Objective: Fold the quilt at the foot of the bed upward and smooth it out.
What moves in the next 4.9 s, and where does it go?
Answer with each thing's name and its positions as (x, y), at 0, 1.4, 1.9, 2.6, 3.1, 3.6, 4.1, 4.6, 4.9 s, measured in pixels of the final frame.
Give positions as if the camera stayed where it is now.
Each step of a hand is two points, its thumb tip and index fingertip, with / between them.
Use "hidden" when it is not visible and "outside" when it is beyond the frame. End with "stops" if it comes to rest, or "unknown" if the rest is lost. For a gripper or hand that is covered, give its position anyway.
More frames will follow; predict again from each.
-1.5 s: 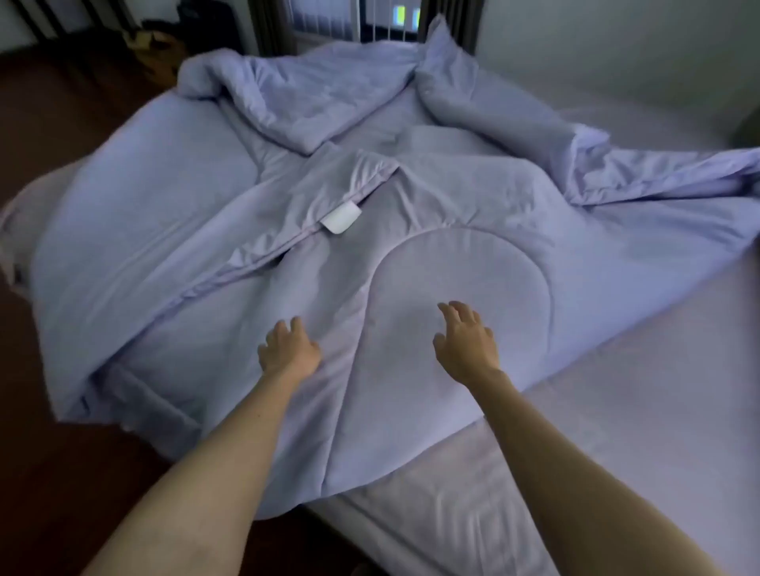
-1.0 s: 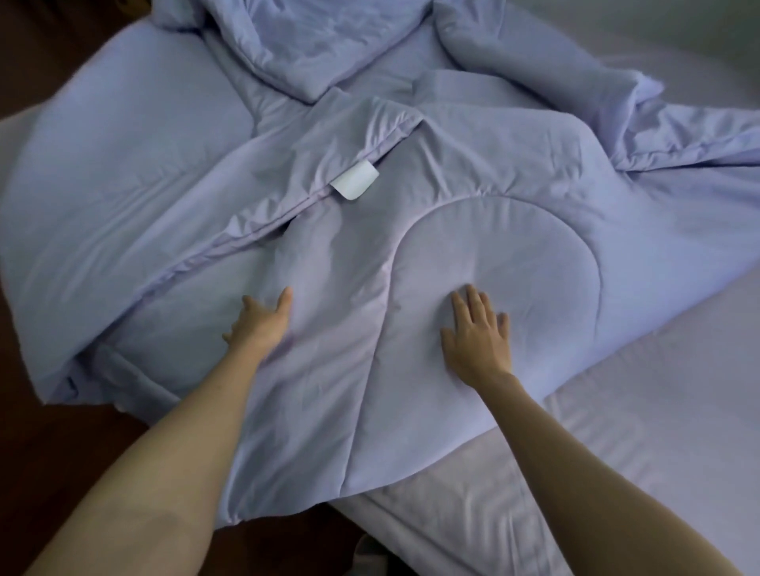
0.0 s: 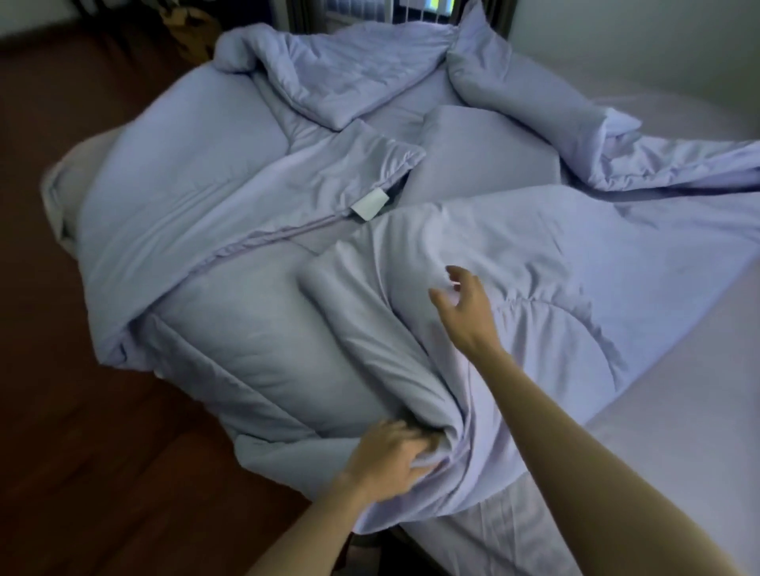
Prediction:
lavender quilt: (356, 255) (353, 276) (567, 433) (622, 438) (645, 401) (666, 385) (617, 383) (381, 143) (381, 143)
left hand: (433, 463)/(430, 453) (568, 547)/(599, 542) outside outside/(639, 539) (655, 536)/(662, 490) (709, 509)/(672, 450) (670, 495)/(630, 433) (558, 302)/(582, 306) (251, 189)/(286, 185)
right hand: (429, 293)/(447, 269) outside outside outside outside outside outside (676, 356)/(674, 329) (386, 192)/(354, 164)

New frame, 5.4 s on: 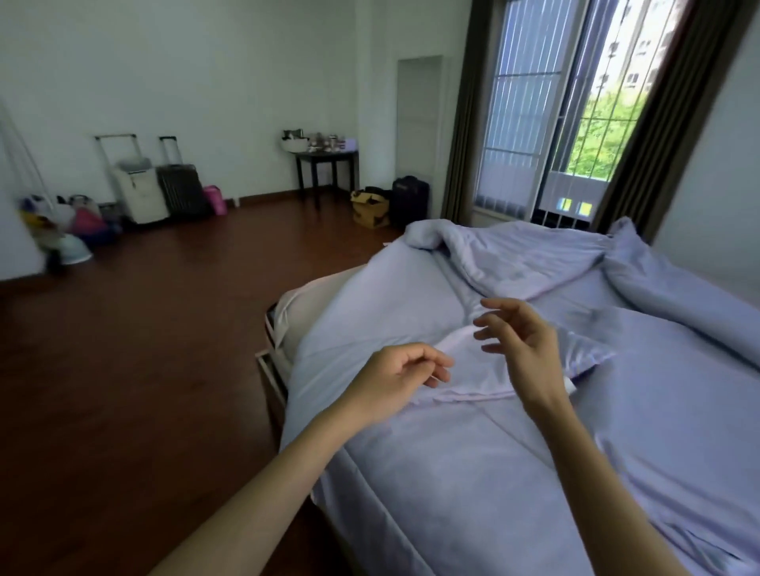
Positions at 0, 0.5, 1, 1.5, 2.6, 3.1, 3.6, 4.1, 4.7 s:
lavender quilt: (558, 333) (558, 333) (532, 372) (509, 353) (463, 311) (479, 325) (490, 352) (450, 340) (396, 324)
left hand: (425, 358)/(448, 359) (449, 292)/(464, 294) (407, 411)/(431, 385) (363, 348)/(377, 355) (268, 265)/(278, 266) (351, 270)/(381, 254) (374, 256)/(384, 257) (323, 228)/(326, 230) (238, 249)/(239, 252)
right hand: (489, 315)/(480, 300) (498, 266)/(492, 256) (487, 360)/(486, 351) (475, 331)/(488, 351) (326, 242)/(333, 241) (327, 262)/(334, 264) (311, 282)/(336, 290) (300, 297)/(309, 309) (243, 305)/(253, 306)

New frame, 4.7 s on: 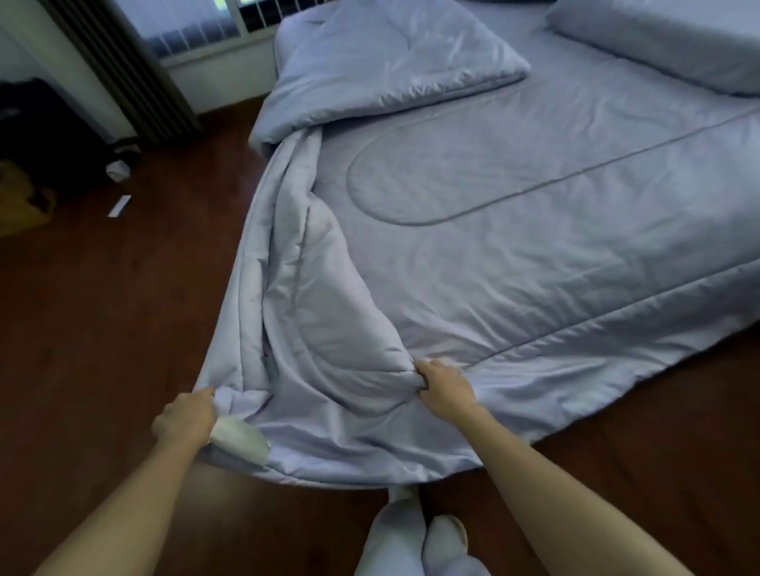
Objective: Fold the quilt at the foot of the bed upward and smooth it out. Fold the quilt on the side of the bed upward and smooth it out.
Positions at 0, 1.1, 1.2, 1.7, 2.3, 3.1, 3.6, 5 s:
lavender quilt: (511, 178) (502, 136) (502, 136) (502, 136) (502, 136) (502, 136) (502, 136) (459, 167)
left hand: (210, 390)/(199, 396) (230, 308)/(246, 291) (188, 266)/(208, 250) (10, 167)/(11, 156) (7, 55)/(9, 39) outside outside (340, 105)/(361, 98)
right hand: (421, 390)/(414, 373) (326, 288)/(315, 273) (268, 248)/(248, 231) (85, 154)/(45, 125) (80, 29)/(84, 13) outside (259, 7)/(269, 6) (302, 106)/(323, 123)

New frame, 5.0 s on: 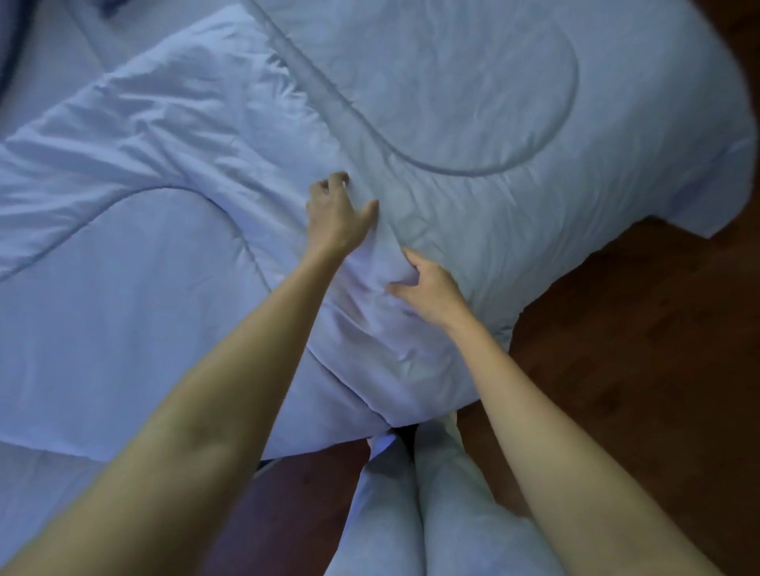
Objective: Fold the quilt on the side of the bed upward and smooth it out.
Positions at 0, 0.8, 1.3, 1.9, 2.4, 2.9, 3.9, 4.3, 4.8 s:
lavender quilt: (321, 154) (338, 184) (195, 206) (150, 333) (167, 343) (97, 226) stops
right hand: (380, 287)/(390, 253) (361, 382)/(349, 339) (240, 531)/(226, 516) outside outside outside outside outside outside

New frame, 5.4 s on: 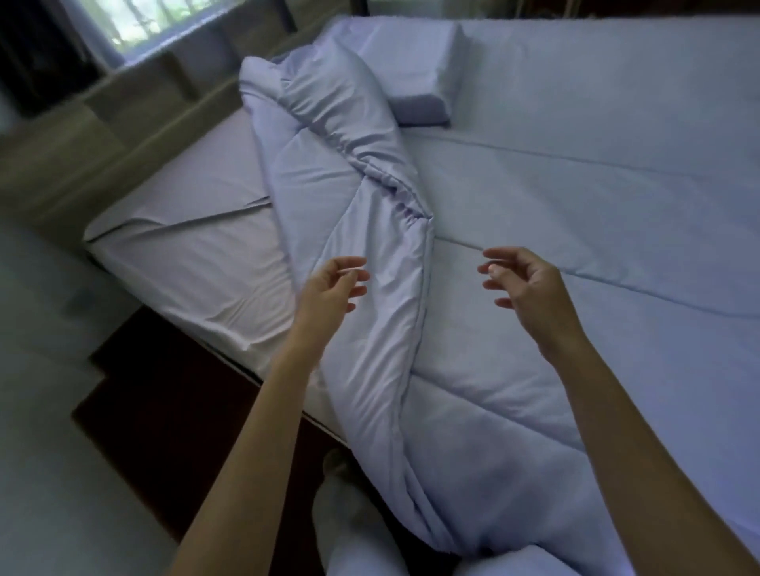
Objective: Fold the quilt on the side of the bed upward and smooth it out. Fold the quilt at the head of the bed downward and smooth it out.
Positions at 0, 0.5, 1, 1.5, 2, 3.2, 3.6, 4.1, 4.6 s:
lavender quilt: (534, 214) (534, 214) (499, 241) (493, 243) (423, 224) (291, 189) (276, 195) (265, 197) (283, 200)
left hand: (350, 271)/(365, 262) (354, 273)/(365, 270) (338, 315)/(349, 301) (330, 193)/(334, 203) (229, 147)/(242, 155) (95, 234)/(93, 237) (95, 217)/(90, 227) (79, 232)/(78, 234) (106, 214)/(107, 219)
right hand: (495, 267)/(485, 255) (409, 291)/(407, 281) (378, 308)/(417, 292) (286, 337)/(292, 311) (240, 371)/(228, 345) (196, 264)/(215, 252) (180, 252)/(201, 236) (167, 249)/(192, 241) (168, 246)/(186, 236)

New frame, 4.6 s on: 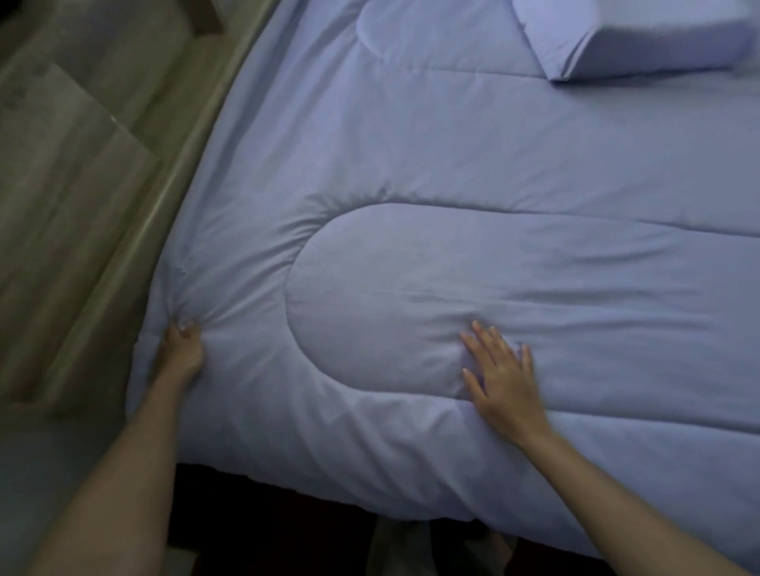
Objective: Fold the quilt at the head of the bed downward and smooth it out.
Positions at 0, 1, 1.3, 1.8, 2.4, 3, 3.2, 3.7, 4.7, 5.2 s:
lavender quilt: (475, 214) (481, 236) (510, 242) (652, 253) (735, 270) outside outside outside outside outside
left hand: (187, 321)/(171, 327) (181, 359)/(147, 367) (430, 373)/(406, 341) (428, 340)/(390, 327) (623, 299)/(593, 268) (576, 322)/(547, 296) outside outside outside outside
right hand: (464, 373)/(463, 337) (722, 421)/outside (515, 349)/(526, 322) outside outside outside outside outside outside outside

